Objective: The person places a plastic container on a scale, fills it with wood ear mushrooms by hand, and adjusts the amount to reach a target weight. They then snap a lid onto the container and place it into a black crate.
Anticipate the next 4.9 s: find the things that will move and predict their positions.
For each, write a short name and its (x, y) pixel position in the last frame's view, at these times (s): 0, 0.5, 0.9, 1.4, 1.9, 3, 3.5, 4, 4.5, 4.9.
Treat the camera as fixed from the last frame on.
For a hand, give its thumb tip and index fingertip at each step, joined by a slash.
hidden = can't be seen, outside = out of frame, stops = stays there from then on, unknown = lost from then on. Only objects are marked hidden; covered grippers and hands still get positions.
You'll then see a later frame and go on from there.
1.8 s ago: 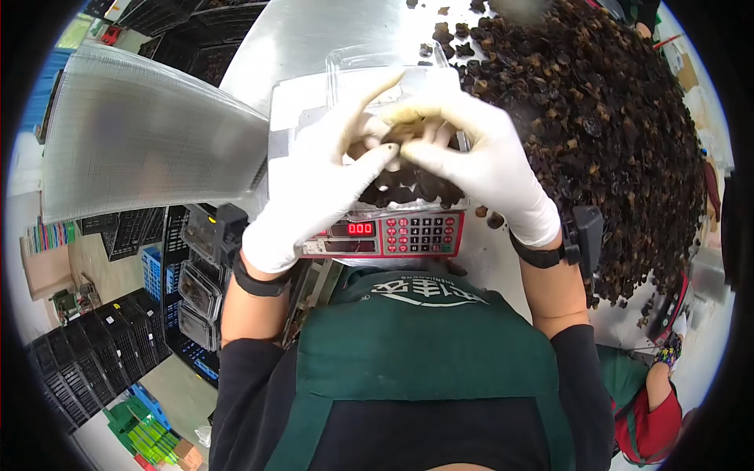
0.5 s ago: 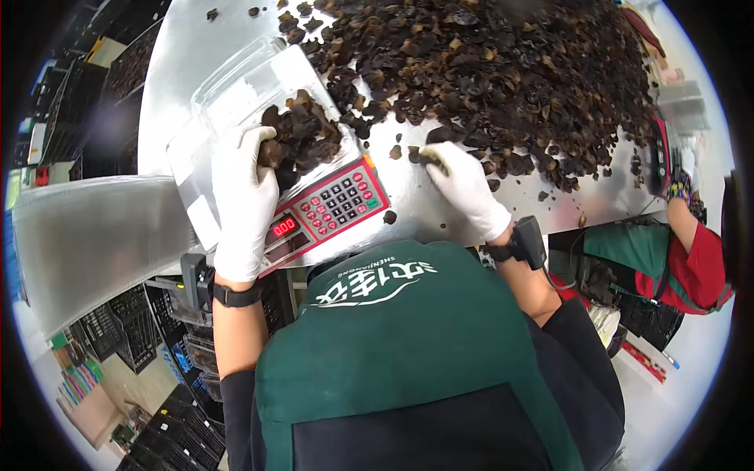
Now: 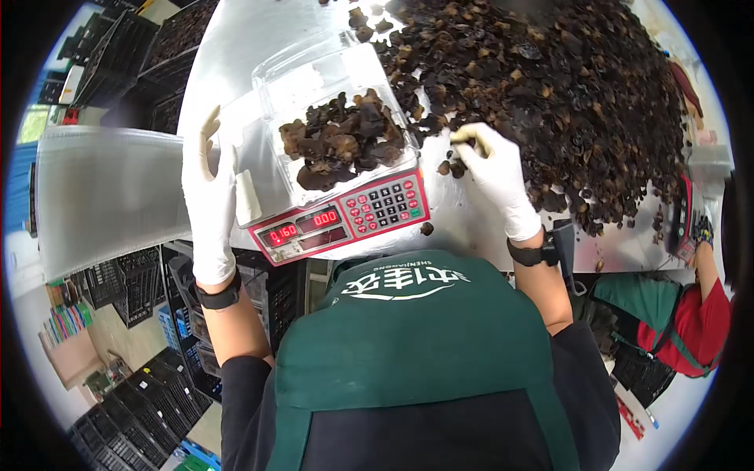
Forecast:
left hand: (228, 143)/(215, 107) (233, 163)/(227, 129) (248, 153)/(246, 120) (375, 152)/(373, 149) (201, 151)/(197, 137) (241, 152)/(240, 116) (233, 170)/(223, 147) (298, 129)/(294, 103) (371, 193)/(370, 160) (311, 170)/(324, 149)
right hand: (459, 148)/(456, 139) (442, 109)/(444, 102) (457, 161)/(456, 154) (460, 149)/(463, 139) (440, 121)/(441, 112) (445, 120)/(431, 110) (436, 106)/(422, 101) (463, 131)/(450, 119) (404, 185)/(393, 147) (555, 282)/(559, 275)

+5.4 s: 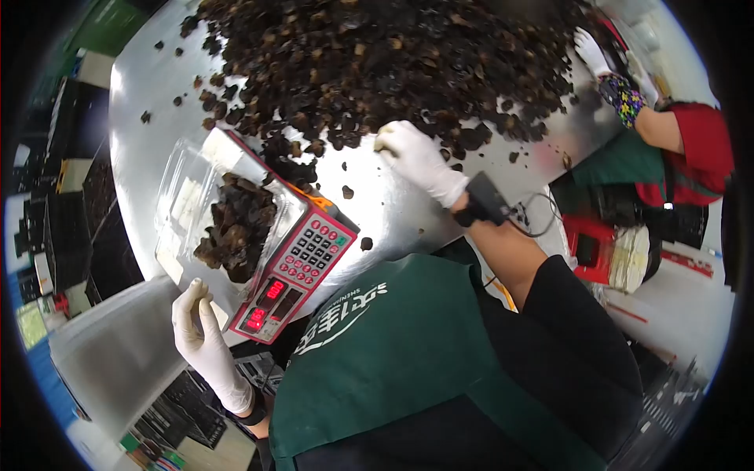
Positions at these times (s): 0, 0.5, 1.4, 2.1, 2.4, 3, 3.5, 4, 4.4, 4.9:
few wood ear mushroom pieces: hidden (380, 92) (225, 178) (322, 167) (288, 184) (290, 182) (306, 164) (278, 193) (280, 184) (279, 184)
left hand: (203, 301)/(197, 285) (188, 335)/(179, 322) (168, 269)/(160, 258) (149, 245)/(127, 231) (198, 314)/(174, 276) (198, 302)/(184, 277) (220, 305)/(198, 282) (214, 291)/(190, 273) (220, 292)/(196, 273) (220, 296)/(176, 285)
right hand: (383, 156)/(380, 147) (368, 91)/(372, 81) (226, 187)/(203, 175) (313, 159)/(296, 164) (274, 201)/(263, 194) (275, 195)/(267, 186) (288, 164)/(269, 163) (258, 205)/(254, 193) (263, 202)/(254, 185) (263, 193)/(252, 177)

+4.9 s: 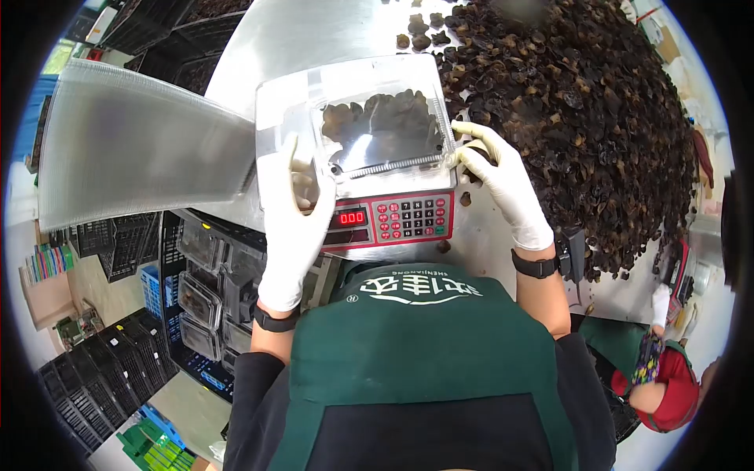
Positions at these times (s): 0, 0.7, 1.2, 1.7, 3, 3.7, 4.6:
clear plastic clamshell container: (382, 132) (322, 197) (182, 369) (192, 346) hidden hidden hidden
clear plastic clamshell container: hidden hidden hidden hidden (310, 90) (354, 132) (387, 113)
handful of wood ear mushrooms: hidden hidden hidden hidden hidden (519, 87) (357, 140)
few wood ear mushroom pieces: (476, 158) (432, 200) (430, 198) (451, 202) hidden hidden hidden
left hand: (317, 182)/(293, 133) (266, 267)/(262, 225) (195, 374)/(192, 387) (203, 353)/(209, 360) (343, 196)/(360, 180) (324, 201)/(323, 166) (355, 165)/(311, 110)
right hand: (461, 151)/(453, 127) (420, 179)/(398, 166) (415, 177)/(399, 167) (445, 183)/(426, 172) (509, 119)/(521, 82) (519, 89)/(524, 74) (387, 149)/(349, 119)

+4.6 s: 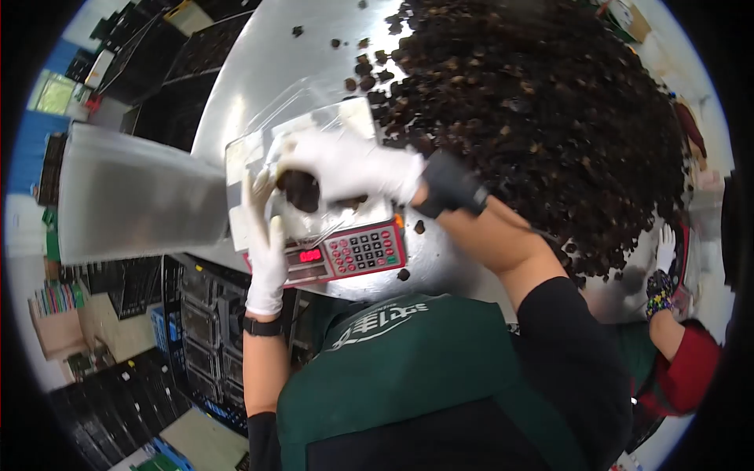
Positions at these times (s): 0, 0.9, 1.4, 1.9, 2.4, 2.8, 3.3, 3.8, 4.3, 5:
clear plastic clamshell container: (316, 162) (327, 172) (327, 172) (327, 172) (337, 173) (331, 168) (325, 165) (317, 172) (316, 173) (325, 170)
handful of wood ear mushrooms: (299, 188) (331, 185) (331, 185) (331, 185) (331, 185) (331, 185) (331, 185) (331, 185) hidden hidden
large handful of wood ear mushrooms: hidden hidden hidden hidden hidden hidden (515, 138) (355, 132) (331, 171) (337, 176)
left hand: (278, 214)/(249, 172) (323, 298)/(338, 274) (336, 303)/(348, 286) (304, 266)/(312, 253) (310, 214)/(308, 172) (307, 209)/(305, 170) (283, 203)/(274, 168) (274, 202)/(260, 167) (303, 215)/(279, 166) (296, 175)/(297, 150)
right hand: (317, 194)/(281, 174) (424, 98)/(426, 86) (467, 100)/(449, 90) (549, 333)/(551, 333) (506, 169)/(521, 138) (528, 114)/(540, 97) (504, 120)/(501, 119) (346, 138)/(336, 119) (328, 152)/(320, 128) (437, 141)/(437, 124)

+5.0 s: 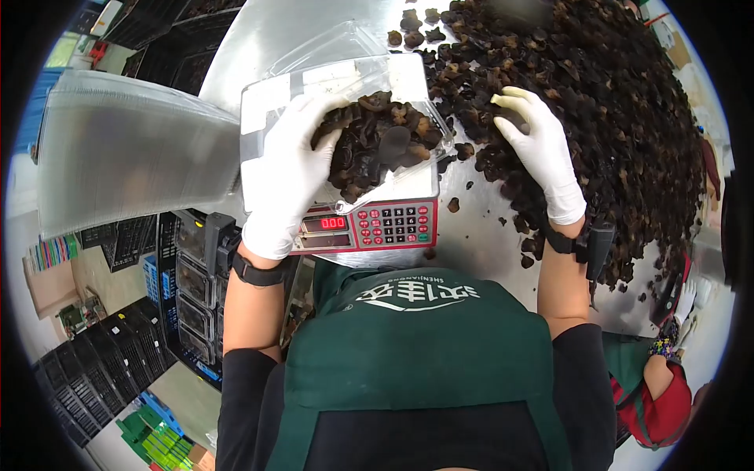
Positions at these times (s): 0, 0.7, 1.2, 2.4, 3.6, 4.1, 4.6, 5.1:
clear plastic clamshell container: (370, 130) (370, 130) (370, 130) (371, 120) (380, 152) (338, 187) (238, 271) hidden
left hand: (338, 131)/(345, 102) (358, 124)/(357, 88) (268, 96)/(316, 65) (264, 93)/(252, 79) (328, 220)/(293, 179) (284, 289)/(249, 238) (208, 298)/(204, 288) unknown
right hand: (499, 120)/(500, 103) (456, 145)/(462, 128) (553, 231)/(535, 209) (490, 206)/(474, 210) (443, 145)/(432, 137) (390, 207)/(382, 182) (347, 250)/(331, 236) (450, 230)/(434, 224)

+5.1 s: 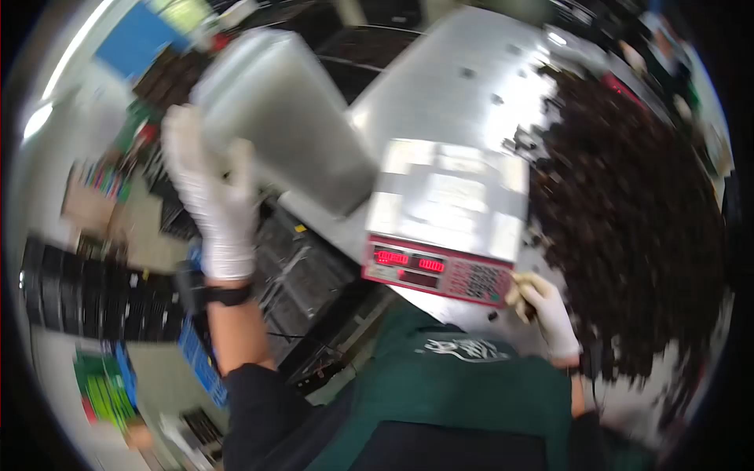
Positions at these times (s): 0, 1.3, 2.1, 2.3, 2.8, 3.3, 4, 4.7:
handful of wood ear mushrooms: hidden (563, 229) (507, 200) (434, 212) (456, 226) stops
large handful of wood ear mushrooms: hidden hidden hidden hidden hidden hidden (637, 184) (531, 200)
left hand: (233, 137)/(194, 106) (475, 260)/(487, 243) (457, 235)/(460, 187) (464, 238)/(464, 186) (461, 240)/(480, 204) (462, 240)/(479, 211) (461, 241)/(479, 210) (474, 230)/(478, 181)
right hand: (523, 285)/(512, 281) (573, 232)/(577, 209) (543, 197)/(537, 199) (472, 227)/(475, 208) (574, 272)/(587, 249) (623, 212)/(628, 210) (636, 175)/(640, 173) (537, 174)/(523, 176)

